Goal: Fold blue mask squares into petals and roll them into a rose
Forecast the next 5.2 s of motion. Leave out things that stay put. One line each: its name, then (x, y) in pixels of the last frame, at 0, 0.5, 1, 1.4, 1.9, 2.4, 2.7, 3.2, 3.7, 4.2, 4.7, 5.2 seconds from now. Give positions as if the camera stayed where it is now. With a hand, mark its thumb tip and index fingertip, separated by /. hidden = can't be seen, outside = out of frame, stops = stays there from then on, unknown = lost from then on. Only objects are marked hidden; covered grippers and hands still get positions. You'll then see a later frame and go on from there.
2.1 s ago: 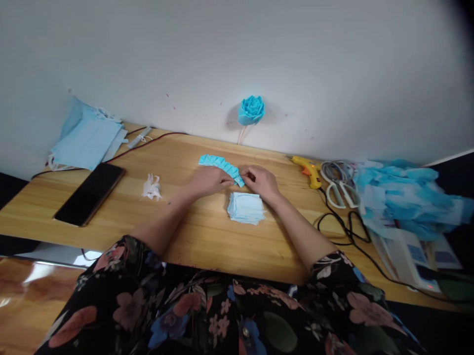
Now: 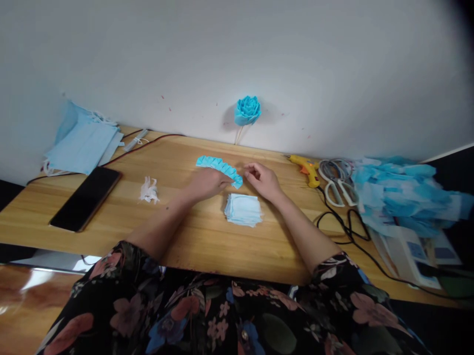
strip of folded blue petals: (220, 166) (220, 166) (221, 166) (221, 166) (221, 166) (221, 166) (221, 167) (220, 165) (223, 164) (225, 171) (241, 162) (240, 162)
left hand: (228, 182)/(232, 184) (228, 183)/(232, 185) (226, 180)/(228, 184) (224, 183)/(231, 187) (223, 183)/(230, 187) (223, 184)/(230, 187) (224, 183)/(230, 187) (226, 182)/(233, 183) (230, 175)/(231, 177) (225, 162)/(221, 164) (229, 158)/(229, 171) (229, 158)/(241, 173)
right hand: (246, 174)/(243, 169) (249, 175)/(239, 175) (245, 178)/(235, 183) (245, 178)/(234, 182) (248, 176)/(239, 182) (247, 177)/(239, 182) (247, 177)/(239, 182) (238, 177)/(239, 177) (243, 169)/(240, 175) (237, 175)/(238, 177) (255, 163)/(256, 165) (257, 164)/(255, 160)

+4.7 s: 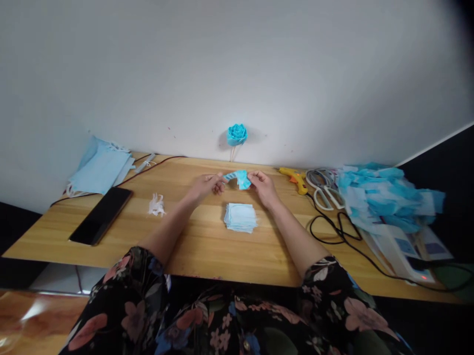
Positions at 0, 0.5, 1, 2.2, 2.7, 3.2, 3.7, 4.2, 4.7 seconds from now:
strip of folded blue petals: (236, 176) (235, 176) (227, 170) (252, 165) (256, 169) (251, 160) (245, 164) (249, 155) (242, 157)
left hand: (225, 172)/(226, 183) (226, 173)/(237, 185) (222, 168)/(223, 169) (255, 149)/(246, 154) (258, 156)/(250, 164) (253, 147)/(247, 156) (248, 143)/(244, 146) (246, 140)/(238, 148) (240, 133)/(232, 142)
right hand: (248, 175)/(249, 178) (249, 176)/(248, 173) (245, 179)/(242, 176) (256, 145)/(251, 148) (257, 147)/(258, 156) (265, 139)/(250, 139) (251, 151)/(248, 136) (288, 126)/(277, 139) (249, 153)/(249, 160)

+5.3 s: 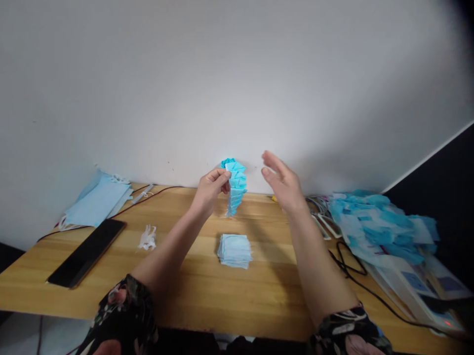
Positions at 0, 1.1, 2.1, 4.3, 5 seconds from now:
strip of folded blue petals: (237, 186) (244, 198) (240, 196) hidden (245, 198)
left hand: (233, 172)/(229, 180) (248, 185)/(243, 190) (242, 182)/(238, 187) unknown
right hand: (261, 169)/(263, 153) (244, 180)/(242, 169) (254, 171)/(256, 152) (245, 196)/(233, 177) (243, 177)/(245, 186)

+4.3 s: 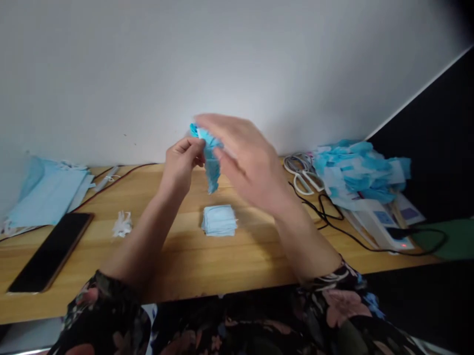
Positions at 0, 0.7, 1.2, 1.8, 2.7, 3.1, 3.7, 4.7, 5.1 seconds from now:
strip of folded blue petals: hidden (218, 165) (209, 171) (204, 182) (206, 183) (205, 183) (207, 184) stops
right hand: (208, 161)/(190, 139) (210, 138)/(217, 150) (210, 150)/(208, 129) (208, 163)/(213, 146) (207, 170)/(211, 151) (205, 173)/(207, 154) (208, 168)/(209, 154) (207, 172)/(207, 158) (212, 165)/(212, 154)

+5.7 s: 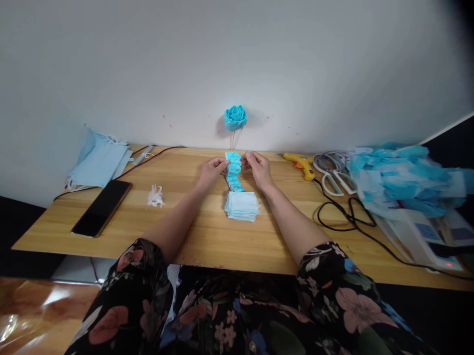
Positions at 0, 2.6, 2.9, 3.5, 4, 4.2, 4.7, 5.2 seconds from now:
right hand: (247, 152)/(242, 160) (242, 154)/(243, 162) (241, 154)/(243, 162) (240, 156)/(241, 163) (240, 157)/(239, 146) (235, 161)/(235, 147) (237, 163)/(233, 151) (239, 155)/(236, 148)

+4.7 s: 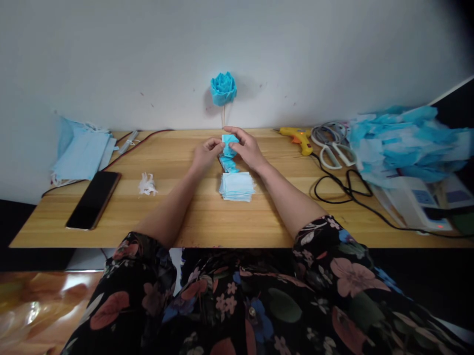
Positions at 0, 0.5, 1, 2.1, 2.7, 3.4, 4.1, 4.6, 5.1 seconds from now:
left hand: (227, 142)/(222, 148) (230, 147)/(227, 150) (216, 134)/(215, 144) (223, 144)/(220, 148) (222, 140)/(220, 147) (222, 140)/(219, 149) (224, 141)/(222, 148) (219, 133)/(222, 146) (224, 138)/(222, 146)
right hand: (229, 142)/(224, 129) (231, 133)/(227, 126) (227, 139)/(229, 144) (234, 132)/(236, 147) (228, 138)/(233, 147) (232, 134)/(233, 148) (237, 131)/(237, 148) (236, 133)/(235, 145) (240, 128)/(232, 142)

